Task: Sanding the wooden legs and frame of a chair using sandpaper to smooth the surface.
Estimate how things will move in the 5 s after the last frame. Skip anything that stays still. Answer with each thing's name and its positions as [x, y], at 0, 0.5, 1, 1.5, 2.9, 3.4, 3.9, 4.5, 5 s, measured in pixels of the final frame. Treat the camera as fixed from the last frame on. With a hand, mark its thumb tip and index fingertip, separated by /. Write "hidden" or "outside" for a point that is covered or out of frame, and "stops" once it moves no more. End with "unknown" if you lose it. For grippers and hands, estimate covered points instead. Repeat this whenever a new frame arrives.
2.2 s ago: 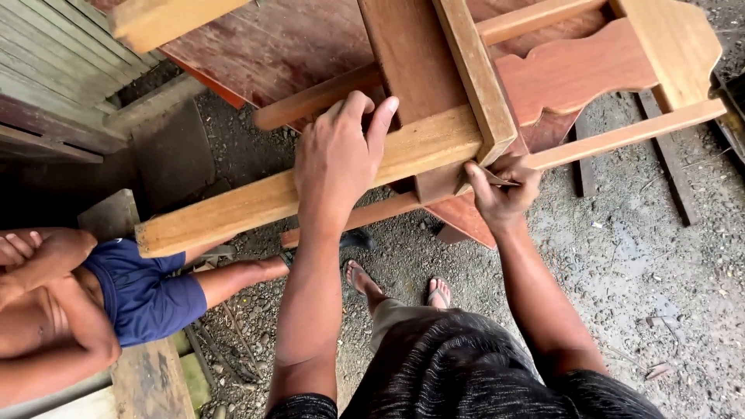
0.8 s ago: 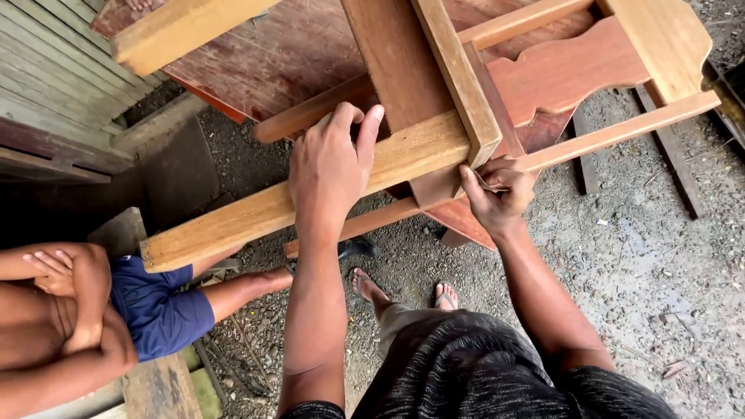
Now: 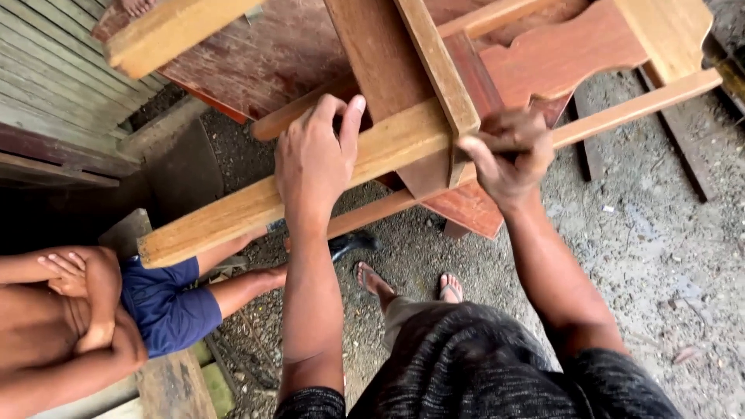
folded brown sandpaper: [494, 145] [487, 159] [491, 144] [489, 155] [476, 181] [470, 187] [468, 197] [472, 197] [473, 189]
left hand: [362, 106]/[347, 125] [362, 106]/[349, 126] [361, 107]/[350, 126] [364, 107]/[351, 125] [362, 113]/[350, 129] [354, 112]/[346, 133] [349, 114]/[345, 135] [348, 115]/[346, 138] [358, 115]/[342, 140]
right hand: [464, 143]/[495, 149] [456, 146]/[492, 155] [451, 133]/[486, 145] [454, 143]/[494, 150] [456, 163]/[480, 182] [453, 170]/[471, 188] [446, 187]/[468, 196] [456, 191]/[463, 196] [449, 186]/[478, 183]

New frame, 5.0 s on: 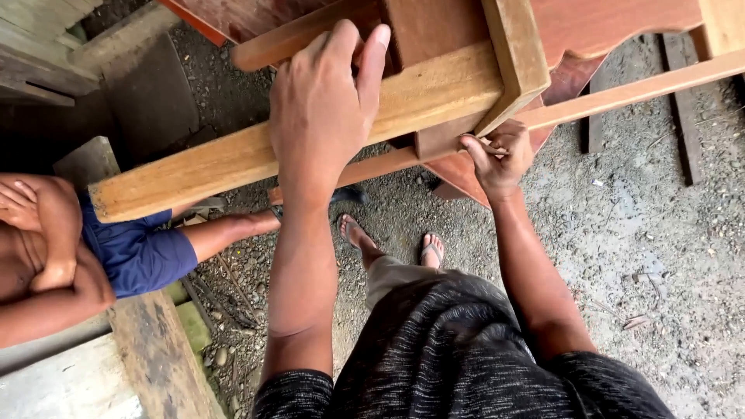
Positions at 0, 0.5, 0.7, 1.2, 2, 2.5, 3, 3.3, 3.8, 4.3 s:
folded brown sandpaper: [489, 147] [472, 166] [478, 180] [473, 163] [468, 167] [464, 167] [462, 169] [465, 170] [469, 165] [469, 163]
left hand: [381, 35]/[355, 70] [385, 37]/[351, 73] [380, 40]/[365, 44] [380, 42]/[363, 54] [381, 40]/[371, 36] [382, 38]/[352, 71] [385, 35]/[356, 70] [386, 36]/[354, 71] [384, 36]/[353, 71] [380, 35]/[355, 64]
right hand: [461, 140]/[495, 141] [459, 164]/[475, 171] [464, 180]/[475, 182] [459, 156]/[468, 159] [458, 156]/[466, 163] [459, 157]/[463, 158] [457, 158]/[462, 157] [458, 155]/[464, 156] [460, 152]/[468, 158] [462, 149]/[465, 157]

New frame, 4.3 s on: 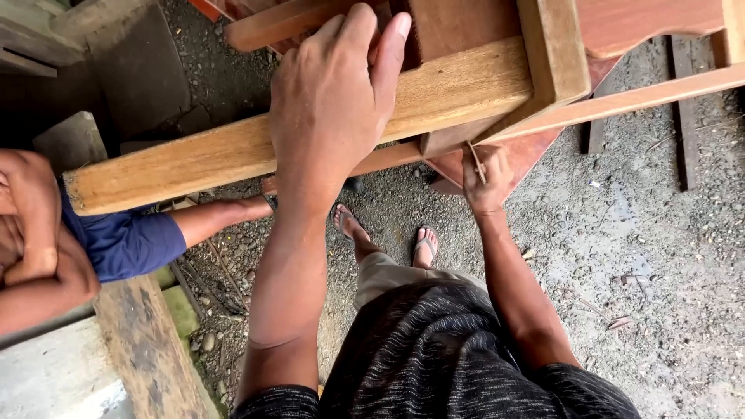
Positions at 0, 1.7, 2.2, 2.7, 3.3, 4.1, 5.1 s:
folded brown sandpaper: [476, 162] [502, 157] [500, 151] [489, 157] [489, 161] [501, 154] [472, 151]
right hand: [470, 147]/[473, 155] [477, 134]/[488, 148] [479, 134]/[485, 144] [472, 145]/[477, 153] [469, 147]/[493, 157] [470, 146]/[504, 146] [456, 156]/[489, 158]

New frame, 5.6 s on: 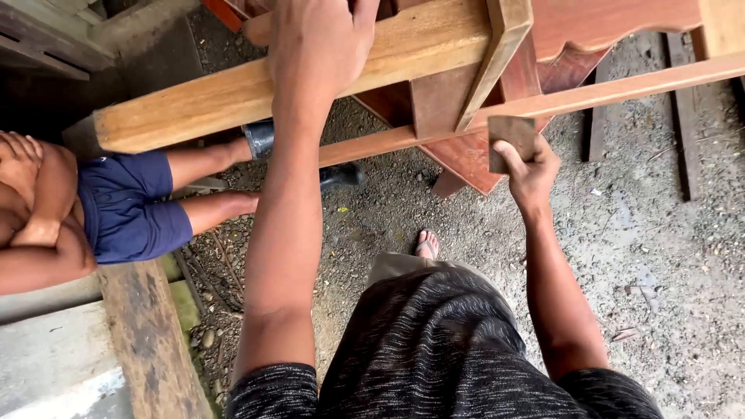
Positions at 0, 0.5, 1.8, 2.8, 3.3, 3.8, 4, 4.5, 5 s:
folded brown sandpaper: [511, 142] [534, 248] [463, 118] [488, 33] [493, 72] [457, 101] [456, 95] [485, 31] outside
right hand: [498, 144]/[513, 148] [535, 241]/[532, 246] [551, 106]/[549, 118] [480, 13]/outside [478, 1]/outside stops

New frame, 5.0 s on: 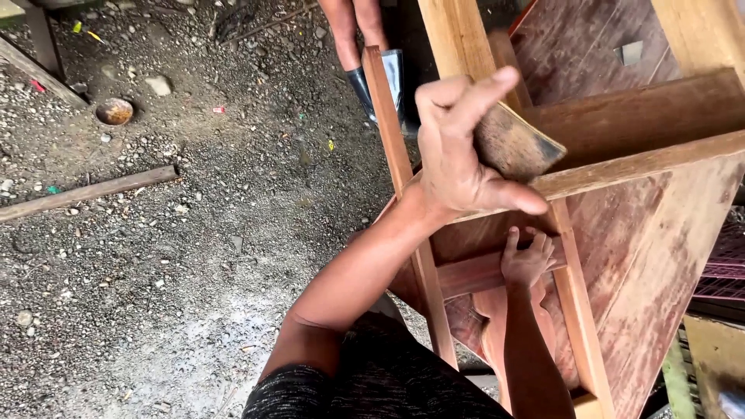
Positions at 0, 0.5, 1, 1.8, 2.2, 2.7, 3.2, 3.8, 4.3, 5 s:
folded brown sandpaper: [516, 142] [484, 126] [494, 126] [472, 164] [482, 160] [466, 178] [499, 170] [492, 174] [503, 144] [476, 182]
left hand: [536, 209]/[507, 76] [455, 128]/[473, 50] [474, 152]/[472, 100] [440, 159]/[465, 143] [447, 164]/[480, 141] [441, 184]/[467, 155] [454, 181]/[490, 146] [451, 176]/[478, 158] [433, 154]/[485, 121] [434, 186]/[463, 151]

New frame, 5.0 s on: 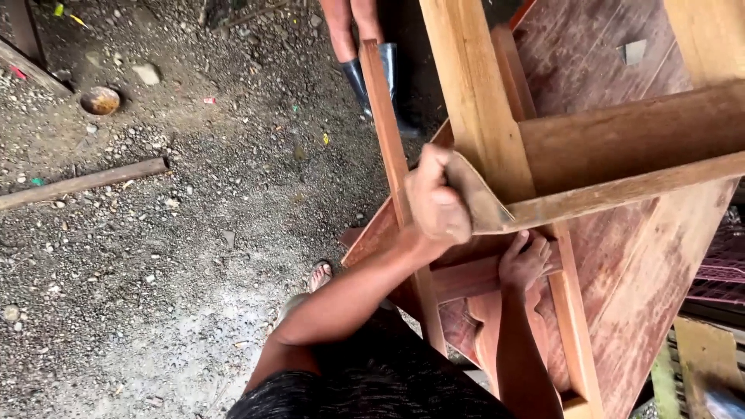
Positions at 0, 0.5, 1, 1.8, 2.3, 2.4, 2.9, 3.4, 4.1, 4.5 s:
folded brown sandpaper: [477, 196] [522, 172] [486, 199] [521, 190] [532, 184] [481, 189] [488, 207] [528, 185] [493, 194] [502, 193]
left hand: [433, 200]/[464, 160] [473, 205]/[496, 153] [463, 204]/[481, 171] [483, 194]/[499, 166] [517, 206]/[511, 161] [479, 202]/[474, 169] [483, 202]/[482, 182] [508, 192]/[502, 162] [471, 194]/[481, 178] [478, 185]/[485, 174]

